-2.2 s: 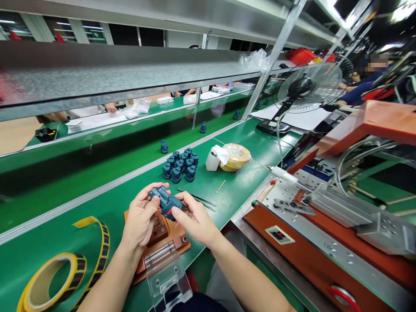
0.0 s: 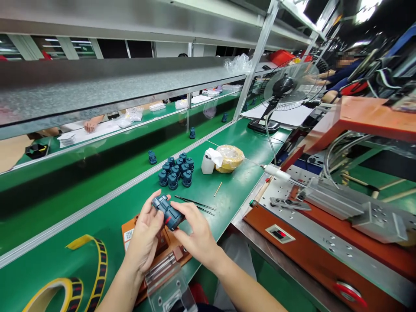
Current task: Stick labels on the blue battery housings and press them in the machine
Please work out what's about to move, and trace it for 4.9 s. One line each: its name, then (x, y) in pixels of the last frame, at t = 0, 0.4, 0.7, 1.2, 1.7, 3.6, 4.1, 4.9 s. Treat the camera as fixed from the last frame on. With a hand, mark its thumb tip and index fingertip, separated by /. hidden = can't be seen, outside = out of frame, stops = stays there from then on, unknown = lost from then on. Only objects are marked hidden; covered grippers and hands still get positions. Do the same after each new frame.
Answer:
blue battery housing: (168, 212) (186, 212) (229, 218) (366, 267) outside hidden hidden hidden
blue battery housing: hidden hidden hidden outside outside (219, 233) outside outside
blue battery housing: (152, 158) (152, 158) (152, 158) (152, 158) (152, 158) (152, 158) (152, 158) (131, 165)
left hand: (164, 210)/(159, 192) (196, 213)/(188, 199) (246, 227)/(233, 210) (412, 295)/(366, 256) outside (216, 241)/(226, 226) outside (136, 161)/(133, 160)
right hand: (176, 227)/(171, 205) (199, 228)/(190, 205) (223, 239)/(236, 213) outside outside unknown

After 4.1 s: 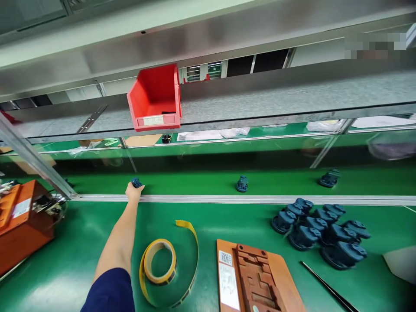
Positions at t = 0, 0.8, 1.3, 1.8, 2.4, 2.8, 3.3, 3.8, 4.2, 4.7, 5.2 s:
blue battery housing: (242, 184) (235, 181) (234, 212) (247, 263) (258, 278) stops
black tweezers: (328, 287) (328, 287) (328, 287) (328, 287) (328, 287) (348, 306) (363, 308) (323, 263) (260, 241) (234, 230) (282, 240)
yellow label roll: (159, 263) (159, 263) (159, 263) (159, 263) (159, 263) (159, 263) (159, 266) (161, 281) (163, 281) (170, 281) (160, 264)
left hand: (147, 180)/(143, 178) (245, 176)/(240, 173) (248, 196)/(254, 197) (237, 249)/(235, 244) outside (250, 297)/(250, 289) (207, 234)/(199, 229) (194, 239)/(188, 230) (189, 242)/(187, 249) (193, 250)/(191, 261) (200, 242)/(191, 225)

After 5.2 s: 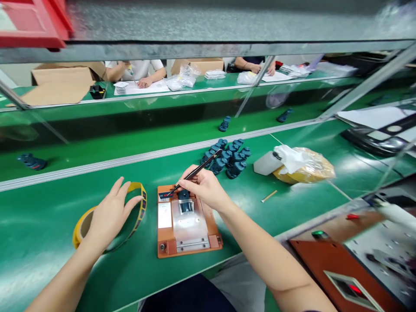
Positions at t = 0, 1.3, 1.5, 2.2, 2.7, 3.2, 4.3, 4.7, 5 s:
black tweezers: (195, 172) (216, 180) (215, 179) (214, 179) (213, 178) (212, 177) (213, 175) (237, 191) (228, 198)
clear hinged jig lid: (190, 221) (190, 221) (190, 221) (190, 221) (190, 221) (190, 221) (190, 221) (185, 218) (201, 282)
left hand: (138, 195)/(131, 184) (189, 248)/(196, 232) (189, 247)/(196, 232) (189, 248)/(196, 231) (189, 247)/(196, 232) (188, 246)/(196, 228) (195, 242)/(198, 217) (188, 227)/(176, 195) (188, 298)/(211, 302)
right hand: (178, 182)/(183, 183) (200, 190)/(202, 191) (200, 190)/(201, 191) (198, 189)/(201, 190) (197, 189)/(200, 190) (197, 189)/(200, 190) (202, 181)/(204, 182) (232, 200)/(232, 198) (233, 204)/(229, 196)

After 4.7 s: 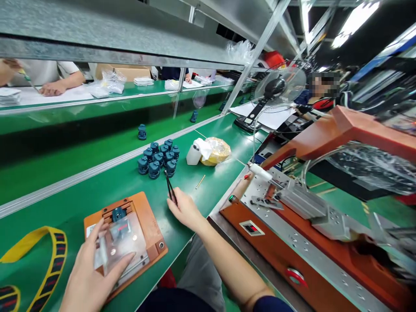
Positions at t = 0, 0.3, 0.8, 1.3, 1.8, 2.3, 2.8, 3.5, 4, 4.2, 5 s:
blue battery housing: (120, 221) (120, 221) (120, 221) (120, 221) (118, 223) (125, 217) (127, 223) (113, 232) (123, 219) (129, 215) (131, 218)
black tweezers: (171, 190) (167, 198) (173, 202) stops
clear hinged jig lid: (124, 242) (146, 307) (141, 303) stops
left hand: (126, 251)/(102, 222) outside (121, 309)/(140, 286) outside/(141, 289) (98, 246)/(97, 226) (116, 211)/(118, 193) (119, 216)/(123, 196) (119, 207)/(114, 217) (119, 201)/(122, 194) (120, 201)/(125, 190) (147, 219)/(128, 196)
right hand: (170, 199)/(169, 197) (173, 202)/(169, 196) (135, 232)/(124, 234) (131, 232)/(121, 237) (117, 243)/(126, 224) (127, 226)/(132, 219) (134, 215)/(137, 223) (119, 237)/(117, 232) (124, 241)/(127, 208) (129, 237)/(134, 204) (143, 234)/(136, 211)

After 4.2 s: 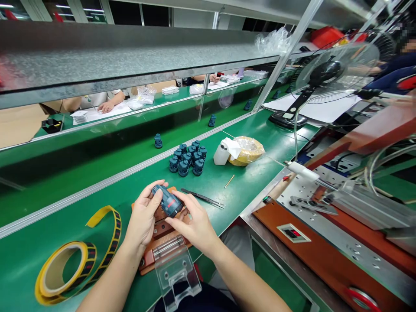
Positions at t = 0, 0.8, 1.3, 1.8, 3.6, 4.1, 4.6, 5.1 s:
blue battery housing: (167, 201) (169, 203) (174, 205) (225, 211) outside (410, 274) (381, 259) (403, 273)
left hand: (161, 188)/(163, 182) (182, 205)/(165, 187) (182, 206)/(168, 185) (240, 218)/(229, 207) outside unknown
right hand: (168, 219)/(170, 193) (178, 219)/(172, 198) (185, 221)/(180, 197) (226, 233)/(234, 208) unknown

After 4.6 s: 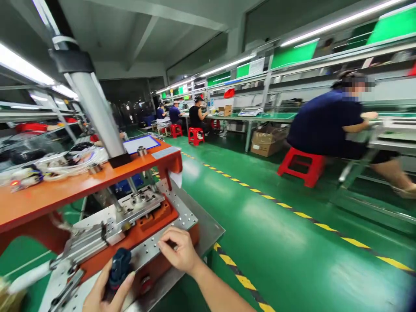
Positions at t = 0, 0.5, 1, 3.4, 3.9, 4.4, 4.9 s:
right hand: (160, 243)/(161, 250) (160, 243)/(160, 251) (156, 211)/(149, 205) unknown

